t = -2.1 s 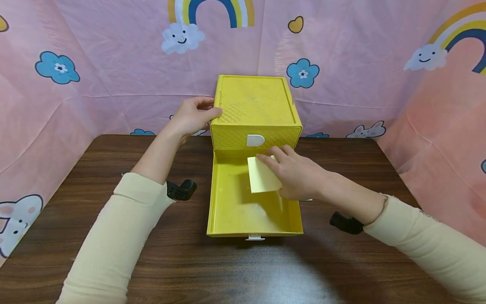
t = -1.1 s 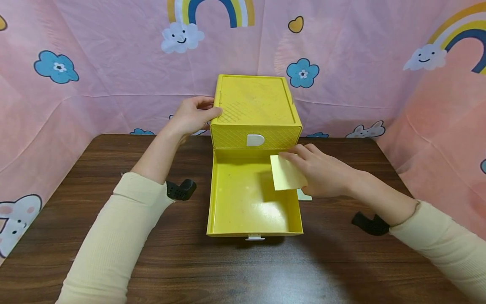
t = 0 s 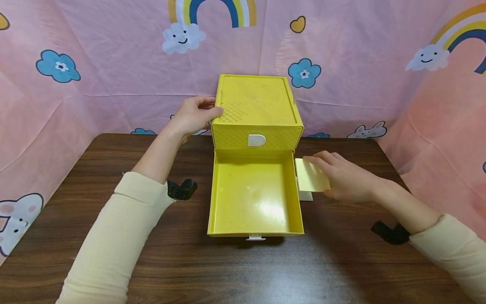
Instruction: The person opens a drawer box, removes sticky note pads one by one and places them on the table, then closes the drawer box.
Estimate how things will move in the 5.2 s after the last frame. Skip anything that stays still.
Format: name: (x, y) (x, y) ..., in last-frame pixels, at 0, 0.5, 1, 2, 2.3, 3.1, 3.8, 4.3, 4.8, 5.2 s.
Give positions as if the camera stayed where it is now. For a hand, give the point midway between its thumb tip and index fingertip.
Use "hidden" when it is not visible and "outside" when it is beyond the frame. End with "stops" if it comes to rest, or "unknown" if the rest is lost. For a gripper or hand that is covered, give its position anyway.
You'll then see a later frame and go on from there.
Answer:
pale yellow sticky note pad: (313, 175) (315, 182) (316, 184) (322, 187) (323, 187) (324, 189) (322, 190) stops
right hand: (305, 175) (308, 181) (310, 184) (316, 186) (317, 187) (317, 190) (314, 189) (312, 189) (311, 188) (310, 186)

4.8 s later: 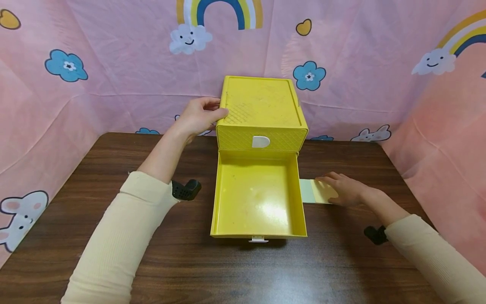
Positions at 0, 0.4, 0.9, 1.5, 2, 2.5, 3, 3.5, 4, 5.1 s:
right hand: (314, 190) (313, 188) (312, 185) (309, 182) (308, 180) (299, 181) (289, 189) (274, 205) (260, 228) (256, 240)

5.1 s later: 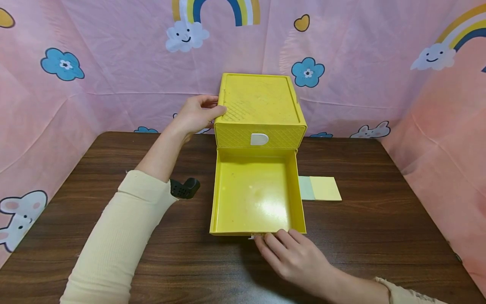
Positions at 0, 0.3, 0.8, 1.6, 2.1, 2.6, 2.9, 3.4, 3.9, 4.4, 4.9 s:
yellow drawer with white handle: (257, 193) (258, 192) (257, 192) (258, 191) (258, 187) (258, 182) (257, 180) (258, 176) (257, 173) (258, 170) (257, 166)
right hand: (254, 238) (255, 238) (252, 237) (251, 231) (252, 220) (252, 208) (251, 202) (253, 193) (253, 186) (255, 179) (254, 173)

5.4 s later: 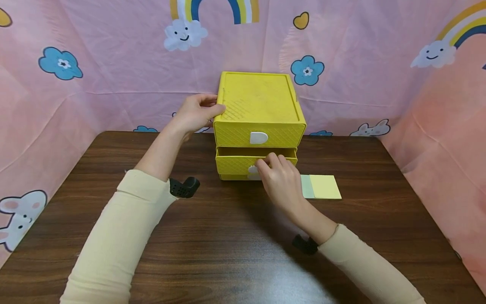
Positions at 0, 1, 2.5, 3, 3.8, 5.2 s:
right hand: (252, 164) (253, 155) (252, 156) (252, 169) (249, 177) (250, 174)

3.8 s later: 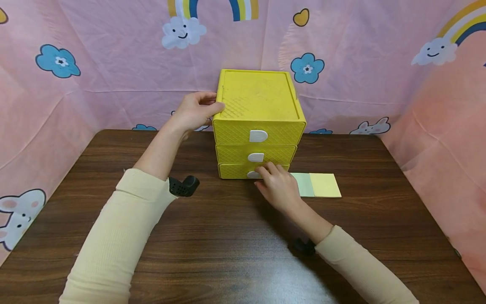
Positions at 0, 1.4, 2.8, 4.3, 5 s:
yellow drawer with white handle: (253, 172) (253, 173) (253, 176) (253, 183) (253, 186)
right hand: (249, 176) (250, 173) (250, 179) (250, 194) (251, 200)

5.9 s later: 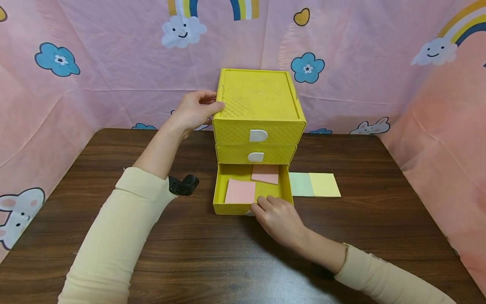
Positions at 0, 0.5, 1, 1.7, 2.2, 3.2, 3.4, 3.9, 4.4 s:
yellow drawer with white handle: (253, 190) (253, 193) (253, 196) (253, 200) stops
right hand: (250, 209) (250, 216) (250, 223) (251, 231) (251, 236) (251, 240) (251, 240) (249, 240) (244, 235)

